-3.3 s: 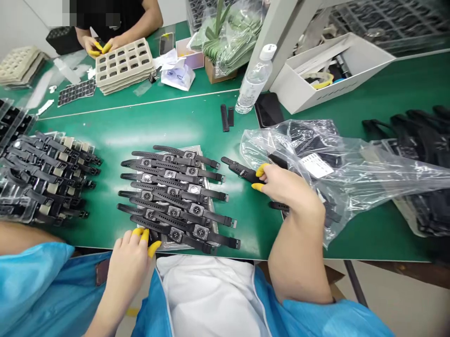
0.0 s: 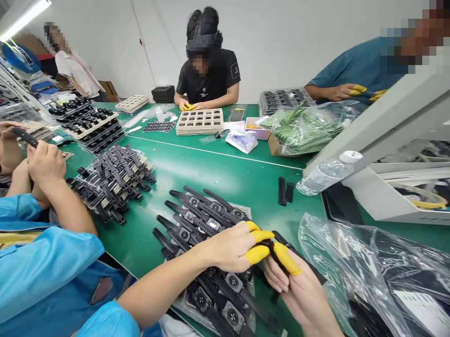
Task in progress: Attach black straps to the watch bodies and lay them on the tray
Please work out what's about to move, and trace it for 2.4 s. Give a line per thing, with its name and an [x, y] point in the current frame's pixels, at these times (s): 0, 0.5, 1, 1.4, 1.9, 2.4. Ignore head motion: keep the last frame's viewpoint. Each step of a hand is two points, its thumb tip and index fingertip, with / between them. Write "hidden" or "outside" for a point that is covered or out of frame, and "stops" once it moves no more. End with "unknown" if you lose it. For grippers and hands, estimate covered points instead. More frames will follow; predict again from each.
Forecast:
black watch strap: [281, 265] [285, 265] [286, 272] [283, 274] [273, 270] [279, 269]
left hand: [265, 251]/[276, 241] [269, 256]/[275, 236] [263, 251]/[274, 239] [256, 255]/[258, 250] [256, 251]/[260, 247] [257, 250]/[264, 244]
right hand: [276, 245]/[278, 268] [278, 244]/[279, 264] [276, 244]/[276, 265] [276, 245]/[268, 261] [269, 243]/[263, 264] [272, 243]/[266, 260]

